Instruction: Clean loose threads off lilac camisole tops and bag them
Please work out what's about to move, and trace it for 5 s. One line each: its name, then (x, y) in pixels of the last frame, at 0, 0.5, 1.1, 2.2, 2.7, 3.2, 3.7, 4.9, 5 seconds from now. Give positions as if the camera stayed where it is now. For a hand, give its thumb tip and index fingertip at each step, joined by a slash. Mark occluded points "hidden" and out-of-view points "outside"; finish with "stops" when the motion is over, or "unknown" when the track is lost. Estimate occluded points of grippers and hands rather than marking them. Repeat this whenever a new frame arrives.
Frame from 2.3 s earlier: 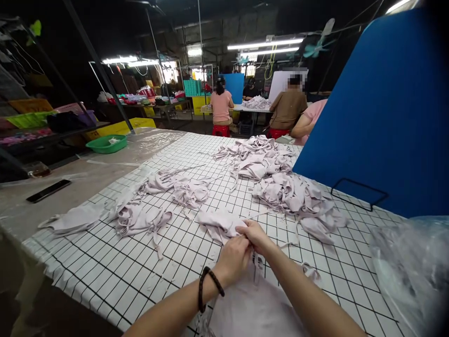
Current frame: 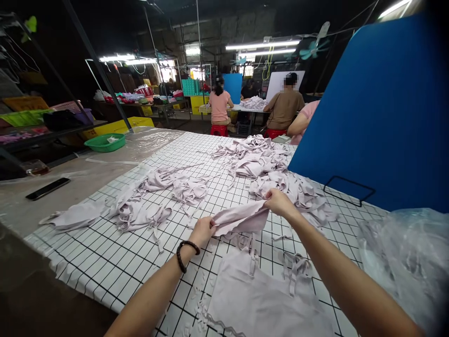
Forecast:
lilac camisole top: (241, 218) (230, 204) (227, 210) (238, 233) (236, 213) (244, 191) (234, 192) (289, 178) (303, 168)
left hand: (216, 227)/(215, 227) (201, 191)/(199, 188) (206, 201)/(202, 204) (264, 217)/(259, 202) (246, 174)/(242, 175) (241, 157)/(231, 148) (222, 163)/(221, 160) (249, 165)/(248, 164) (261, 155)/(260, 153)
right hand: (267, 205)/(266, 200) (265, 202)/(260, 202) (266, 201)/(264, 204) (267, 202)/(262, 201) (253, 216)/(260, 211) (242, 210)/(251, 203) (257, 205)/(258, 206) (325, 162)/(332, 159) (345, 153)/(350, 153)

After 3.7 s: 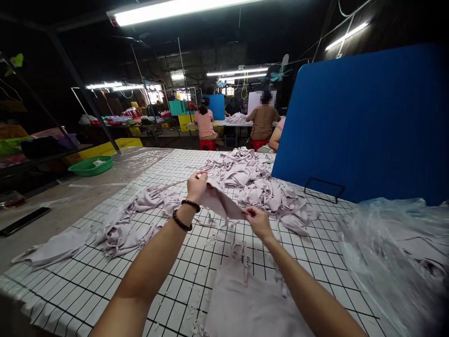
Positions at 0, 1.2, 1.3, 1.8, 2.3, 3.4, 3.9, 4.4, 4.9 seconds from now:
lilac camisole top: (222, 202) (268, 184) (278, 174) (277, 235) (269, 301) (264, 321) (265, 315) (275, 320) (273, 327)
left hand: (208, 176)/(207, 173) (233, 176)/(232, 175) (242, 166)/(241, 164) (238, 222)/(238, 221) (216, 305)/(224, 299) (305, 307)/(305, 300) (277, 266)/(289, 274) (284, 272)/(285, 276) (284, 304)/(279, 295)
right hand: (244, 212)/(245, 213) (294, 167)/(300, 165) (308, 159)/(312, 158) (324, 242)/(323, 243) outside (283, 233)/(283, 229) (284, 239)/(277, 235) (289, 271)/(289, 281) (286, 290)/(288, 291)

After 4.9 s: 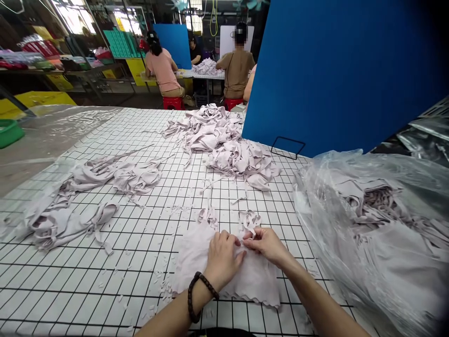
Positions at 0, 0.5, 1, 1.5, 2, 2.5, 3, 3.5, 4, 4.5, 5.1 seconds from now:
lilac camisole top: (232, 271) (229, 272) (227, 272) (226, 269) (224, 265) (208, 268) (214, 270) (217, 270) (216, 273) (215, 273) (205, 265)
left hand: (242, 252)/(238, 245) (243, 251)/(237, 247) (242, 248)/(239, 250) (244, 253)/(237, 245) (225, 242)/(225, 234) (186, 223)/(206, 222) (201, 229)/(206, 225) (205, 247)/(202, 241) (205, 247)/(202, 245) (205, 246)/(202, 246) (178, 235)/(173, 226)
right hand: (244, 241)/(246, 241) (245, 245)/(247, 249) (251, 249)/(251, 252) (245, 214)/(248, 218) (206, 188)/(211, 190) (199, 206)/(196, 207) (202, 226)/(208, 231) (204, 235)/(208, 236) (205, 240)/(205, 242) (210, 243)/(212, 247) (207, 214)/(215, 215)

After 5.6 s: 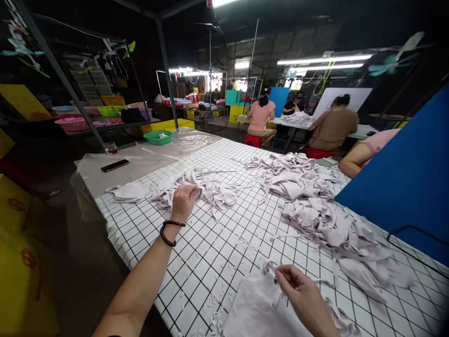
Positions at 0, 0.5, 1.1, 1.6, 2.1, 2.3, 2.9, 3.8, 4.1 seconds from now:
lilac camisole top: (267, 307) (273, 326) stops
lilac camisole top: (181, 195) (220, 206) (242, 232) (230, 222) (240, 233) (244, 222) (246, 219) (248, 238) (244, 233)
left hand: (198, 190)/(199, 188) (228, 160)/(228, 155) (235, 193)/(235, 199) (233, 188)/(244, 194) (234, 187)/(247, 194) (235, 187)/(251, 195) (242, 191)/(260, 204) (266, 210)/(262, 211) (266, 197)/(260, 199)
right hand: (275, 272)/(275, 275) (234, 233)/(239, 217) (293, 226)/(294, 231) (265, 231)/(265, 224) (271, 213)/(265, 208) (268, 221)/(271, 210) (269, 218)/(288, 205) (269, 207)/(270, 201) (253, 229)/(257, 223)

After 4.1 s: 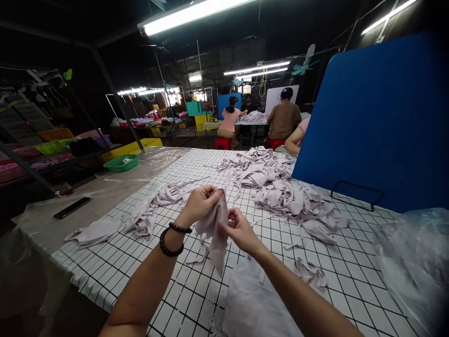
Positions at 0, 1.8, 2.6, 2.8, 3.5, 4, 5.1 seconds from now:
lilac camisole top: (216, 229) (293, 181) (293, 311) (289, 316) (288, 322) (290, 322) (296, 325)
left hand: (223, 192)/(222, 195) (252, 168)/(256, 162) (236, 291)/(248, 292) (229, 313)/(245, 312) (247, 290)/(247, 270) (250, 285)/(246, 270) (286, 269)/(302, 277)
right hand: (221, 223)/(225, 217) (332, 176)/(344, 172) outside outside outside/(330, 320) (341, 322)/(343, 322) (322, 288)/(304, 287)

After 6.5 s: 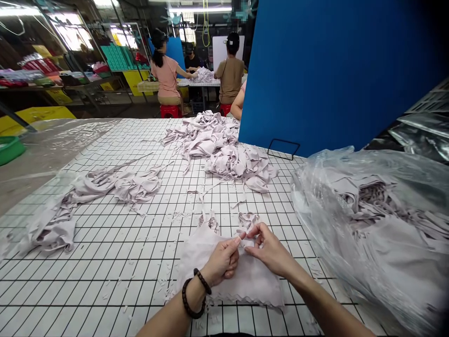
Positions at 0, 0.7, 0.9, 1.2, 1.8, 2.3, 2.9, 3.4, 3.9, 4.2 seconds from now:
left hand: (239, 238)/(245, 236) (240, 239)/(246, 238) (241, 240)/(248, 242) (238, 241)/(242, 236) (241, 253)/(239, 248) (241, 252)/(239, 252) (241, 252)/(240, 253) (244, 256)/(238, 248) (246, 259)/(245, 250) (248, 275)/(248, 251)
right hand: (248, 245)/(252, 237) (242, 247)/(246, 245) (242, 247)/(240, 249) (245, 243)/(249, 246) (243, 244)/(249, 244) (243, 245)/(249, 248) (249, 250)/(253, 254) (240, 237)/(242, 232) (253, 216)/(257, 212) (247, 212)/(250, 211)

